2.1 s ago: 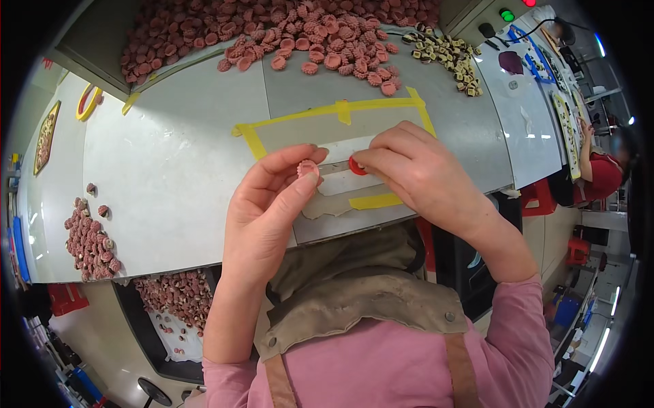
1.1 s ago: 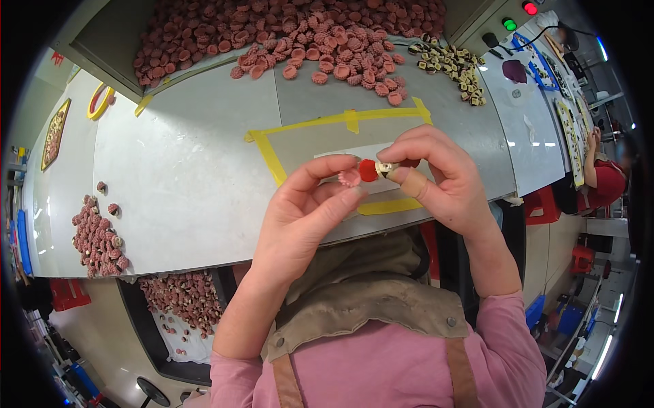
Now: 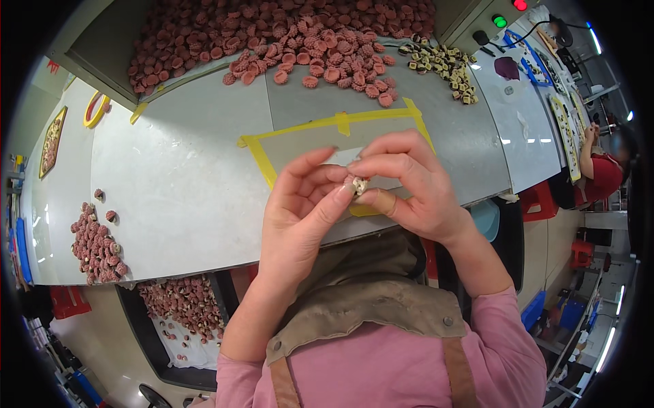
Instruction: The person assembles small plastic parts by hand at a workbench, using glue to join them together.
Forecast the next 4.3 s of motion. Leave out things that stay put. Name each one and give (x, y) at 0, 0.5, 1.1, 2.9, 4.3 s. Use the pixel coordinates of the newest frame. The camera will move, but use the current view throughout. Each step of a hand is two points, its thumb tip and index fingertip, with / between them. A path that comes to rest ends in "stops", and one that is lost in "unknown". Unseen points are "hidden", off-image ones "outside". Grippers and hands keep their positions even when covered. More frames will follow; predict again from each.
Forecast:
pink knit-textured plastic cap: (349, 184) (361, 194) hidden hidden hidden
pink knit-textured plastic cap: hidden hidden hidden (286, 174) (322, 174)
cream and black figurine head: hidden hidden hidden (360, 170) (329, 177)
left hand: (343, 192)/(328, 154) (373, 204)/(348, 151) (145, 203)/(137, 191) (285, 180)/(290, 154) (302, 175)/(319, 157)
right hand: (361, 194)/(362, 169) (366, 202)/(362, 182) (442, 82)/(442, 72) (373, 172)/(364, 159) (341, 185)/(335, 167)

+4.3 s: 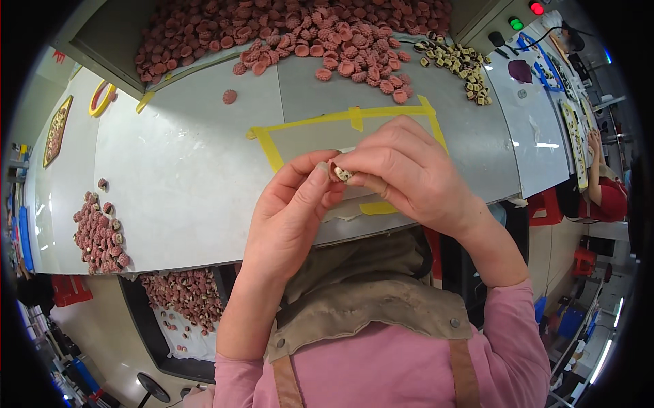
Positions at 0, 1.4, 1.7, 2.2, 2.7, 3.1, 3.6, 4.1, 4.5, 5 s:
pink knit-textured plastic cap: (230, 97) (230, 97) (230, 97) (219, 99) (269, 145) (329, 158) (323, 159) (326, 160) (329, 162) (332, 161)
cream and black figurine head: hidden hidden hidden (435, 102) (406, 126) (405, 126) (374, 174) (374, 174) (372, 163) (342, 166)
left hand: (313, 171)/(331, 152) (206, 164)/(196, 150) (109, 216)/(99, 207) (227, 106)/(224, 87) (266, 154)/(272, 130) (327, 168)/(329, 142) (319, 175)/(321, 146) (316, 168)/(322, 142) (311, 164)/(328, 142) (323, 168)/(331, 146)
right hand: (353, 182)/(349, 163) (418, 132)/(417, 119) (452, 64)/(448, 56) (440, 108)/(435, 97) (411, 135)/(406, 120) (415, 130)/(407, 119) (384, 180)/(378, 166) (385, 181)/(379, 167) (382, 172)/(377, 156) (350, 175)/(348, 156)

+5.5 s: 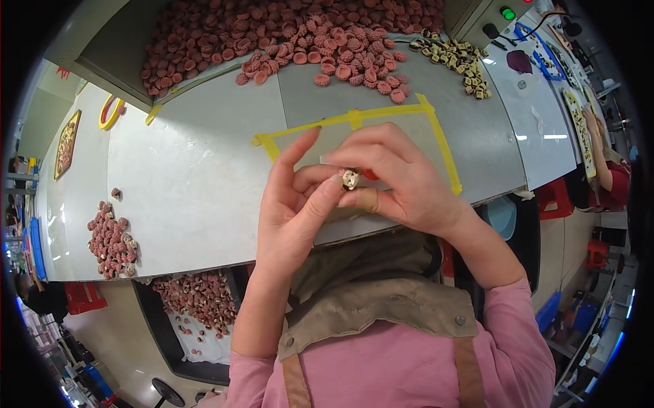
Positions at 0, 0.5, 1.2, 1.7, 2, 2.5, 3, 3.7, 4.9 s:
pink knit-textured plastic cap: hidden hidden hidden (230, 86) (270, 129) (332, 159) (321, 163) (327, 162) (353, 169)
cream and black figurine head: hidden hidden hidden (425, 127) (425, 138) (427, 133) (418, 138) (370, 173) (376, 169)
left hand: (334, 182)/(316, 137) (358, 196)/(330, 140) (126, 210)/(114, 198) (243, 90)/(239, 73) (263, 131)/(266, 113) (310, 161)/(326, 138) (297, 168)/(318, 142) (310, 167)/(324, 138) (338, 172)/(344, 151)
right hand: (342, 192)/(344, 156) (351, 196)/(348, 175) (429, 51)/(431, 43) (430, 134)/(428, 121) (435, 141)/(424, 130) (435, 141)/(429, 127) (431, 142)/(423, 129) (383, 175)/(375, 162) (383, 182)/(381, 162)

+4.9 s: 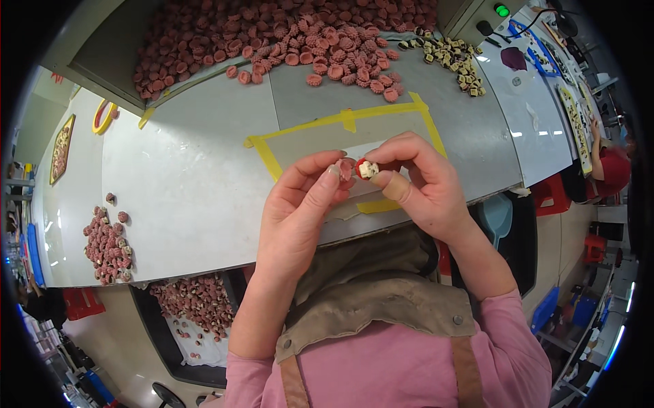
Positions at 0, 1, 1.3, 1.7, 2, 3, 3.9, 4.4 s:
pink knit-textured plastic cap: (344, 169) (361, 181) hidden hidden hidden hidden hidden hidden
cream and black figurine head: hidden hidden hidden hidden hidden (410, 139) (363, 167) (363, 169)
left hand: (329, 173)/(335, 152) (376, 192)/(344, 136) (251, 176)/(247, 155) (130, 228)/(120, 218) (221, 125)/(216, 99) (312, 174)/(318, 150) (307, 178)/(320, 150) (311, 178)/(324, 151)
right hand: (376, 182)/(373, 162) (364, 195)/(365, 170) (396, 148)/(394, 122) (429, 58)/(426, 49) (431, 73)/(432, 69) (418, 147)/(413, 134) (372, 173)/(366, 160) (370, 176)/(367, 163)

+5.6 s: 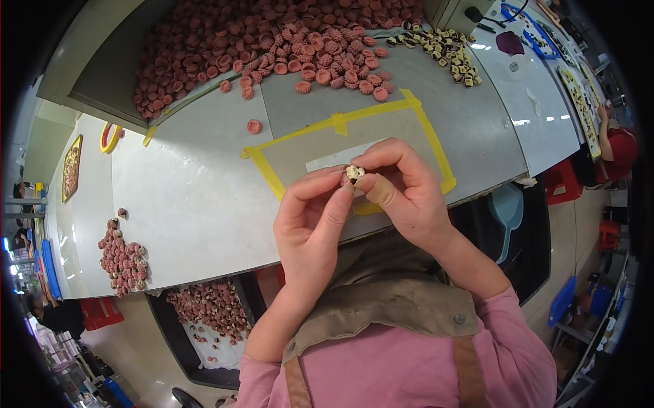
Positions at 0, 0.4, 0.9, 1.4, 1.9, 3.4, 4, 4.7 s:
pink knit-textured plastic cap: (346, 177) (351, 183) (352, 201) (346, 201) hidden hidden hidden hidden
cream and black figurine head: (355, 173) (359, 181) (361, 204) (355, 200) hidden hidden hidden hidden
white glue squeeze bottle: hidden hidden hidden hidden hidden (456, 135) (417, 162) (477, 109)
left hand: (344, 197)/(336, 177) (348, 202)/(345, 187) (362, 214)/(327, 157) (359, 211)/(335, 159) (126, 192)/(123, 191) (256, 80)/(259, 58) (252, 88)/(253, 69) (297, 115)/(294, 100)
right hand: (360, 188)/(358, 168) (363, 194)/(360, 175) (346, 218)/(349, 190) (352, 209)/(345, 186) (345, 210)/(336, 186) (452, 151)/(448, 117) (418, 185)/(419, 149) (465, 133)/(461, 105)

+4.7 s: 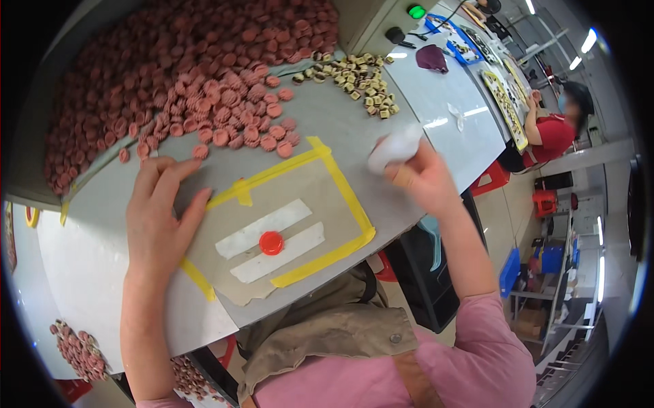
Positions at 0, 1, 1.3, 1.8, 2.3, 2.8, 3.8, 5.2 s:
pink knit-textured plastic cap: hidden hidden hidden (147, 157) (194, 233) (215, 249) (226, 267) (256, 263)
cream and black figurine head: hidden (383, 111) (379, 140) (349, 146) (357, 149) (343, 153) (268, 240) (265, 269)
left hand: (197, 190)/(191, 174) (168, 168)/(165, 155) (158, 191)/(153, 182) (146, 166)/(153, 164) (182, 246)/(197, 207) (203, 261)/(208, 219) (214, 279)/(210, 241) (246, 277)/(247, 254)
right hand: (383, 178)/(378, 145) (387, 117)/(388, 104) (382, 148)/(378, 133) (361, 158)/(354, 140) (365, 154)/(364, 143) (355, 157)/(346, 143) (286, 243)/(276, 236) (267, 283)/(268, 260)

